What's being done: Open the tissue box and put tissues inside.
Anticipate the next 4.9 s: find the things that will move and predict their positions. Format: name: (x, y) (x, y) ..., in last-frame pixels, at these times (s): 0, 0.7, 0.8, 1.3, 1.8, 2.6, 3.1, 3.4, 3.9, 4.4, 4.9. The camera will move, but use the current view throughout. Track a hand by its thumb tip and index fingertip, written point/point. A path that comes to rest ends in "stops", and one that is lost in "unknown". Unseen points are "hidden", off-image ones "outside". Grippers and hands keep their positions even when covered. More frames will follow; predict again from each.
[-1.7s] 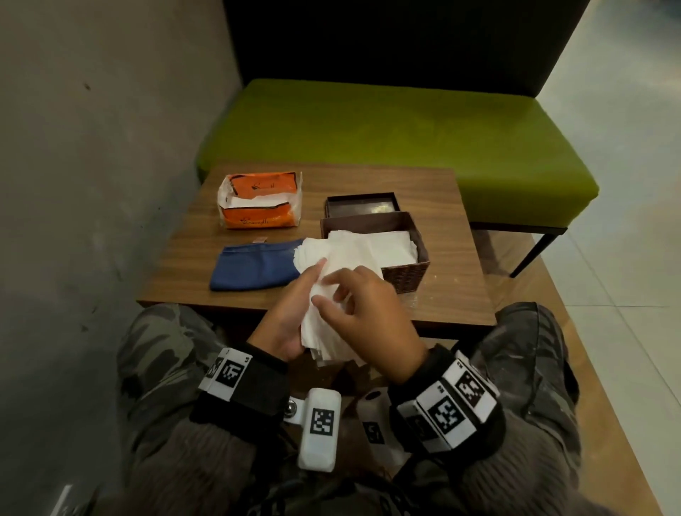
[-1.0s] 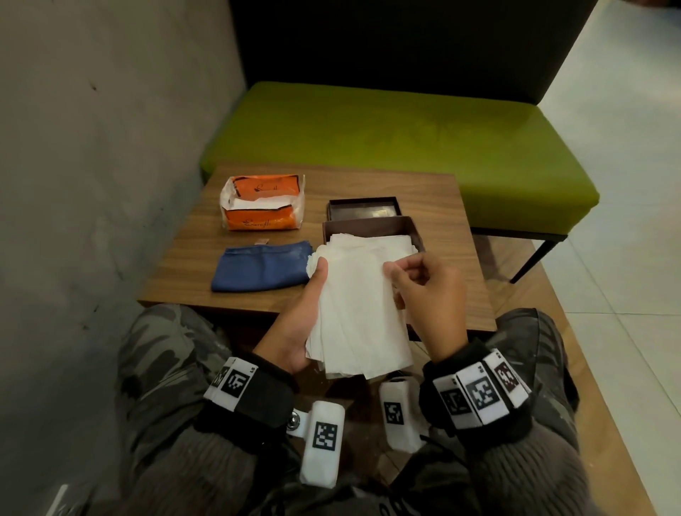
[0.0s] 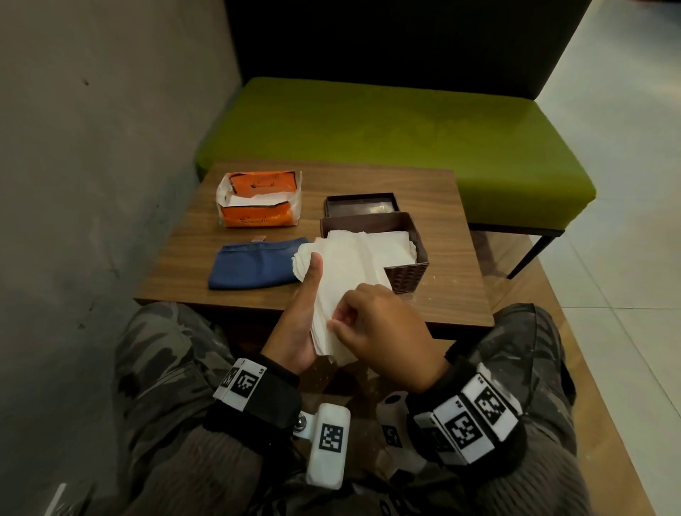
stack of white tissues: (343, 293) (350, 290) (351, 291) (351, 297) (373, 233) (374, 244) stops
stack of white tissues: (259, 199) (259, 199) (259, 199) (259, 199) (259, 199) (259, 199) (259, 199) (268, 208) (269, 198) (252, 152) (337, 272)
left hand: (318, 256)/(355, 267) (348, 260)/(344, 254) (347, 255)/(347, 249) (344, 251)/(349, 246) (336, 247)/(337, 233) (355, 242)/(351, 232) (264, 180)/(268, 181) (264, 226)/(261, 205) (269, 204)/(261, 203) (243, 155)/(246, 145) (319, 243)/(338, 242)
right hand: (325, 319)/(333, 319) (359, 271)/(353, 260) (355, 274)/(352, 260) (361, 268)/(358, 252) (394, 234)/(400, 218) (399, 239)/(410, 219) (333, 283)/(346, 257) (337, 285)/(344, 261) (334, 282)/(340, 257) (332, 281)/(345, 253) (359, 232)/(336, 240)

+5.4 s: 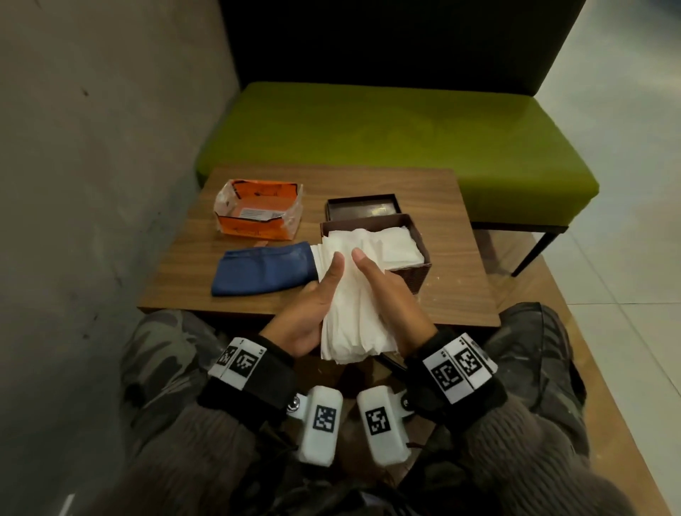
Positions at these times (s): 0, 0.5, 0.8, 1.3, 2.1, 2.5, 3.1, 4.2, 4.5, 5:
stack of white tissues: (352, 301) (350, 277) (344, 282) (374, 244) (374, 246) (385, 256) (385, 256) hidden hidden hidden
brown woven tissue box: (387, 254) (387, 254) (387, 254) (387, 254) (387, 254) (387, 254) (387, 254) (387, 254) (402, 234) (400, 202)
dark brown tissue box lid: (363, 207) (363, 207) (363, 207) (363, 207) (363, 207) (363, 209) (380, 184) (381, 240) (382, 242) (381, 249)
left hand: (352, 255)/(361, 269) (317, 273)/(323, 263) (326, 267)/(330, 258) (342, 241)/(326, 220) (319, 230)/(337, 220) (329, 236)/(337, 238) (318, 143)/(323, 159) (376, 231)/(369, 203) (335, 219)/(337, 243) (327, 195)/(325, 212)
right hand: (348, 251)/(340, 261) (371, 268)/(369, 259) (356, 276)/(357, 264) (410, 231)/(411, 227) (354, 291)/(346, 257) (365, 286)/(356, 265) (437, 182)/(437, 167) (390, 230)/(395, 206) (434, 216)/(429, 245) (420, 205)/(441, 201)

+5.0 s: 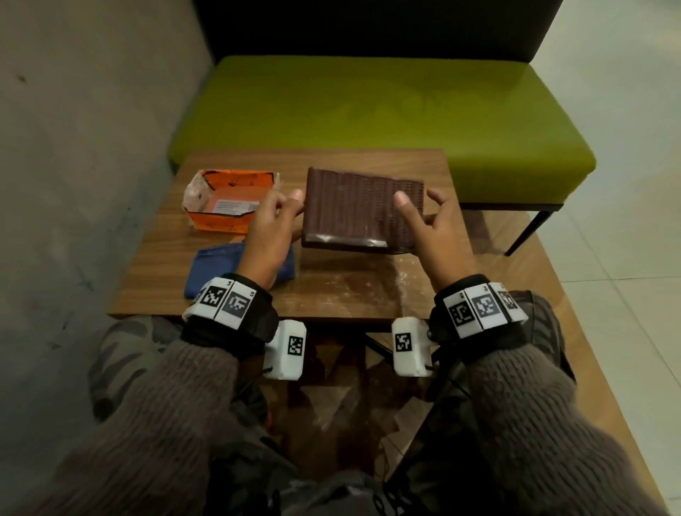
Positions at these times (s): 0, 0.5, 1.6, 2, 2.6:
brown woven tissue box: (363, 211) (360, 253) (358, 253) (360, 252) (364, 226)
single white tissue: hidden (360, 237) (364, 232) (360, 230) (364, 201)
left hand: (299, 189)/(298, 207) (316, 279)/(312, 239) (356, 221)/(354, 218) (319, 254)/(321, 240) (330, 242)/(334, 233)
right hand: (401, 197)/(426, 189) (377, 287)/(413, 231) (341, 264)/(383, 205) (372, 273)/(389, 238) (390, 239)/(387, 227)

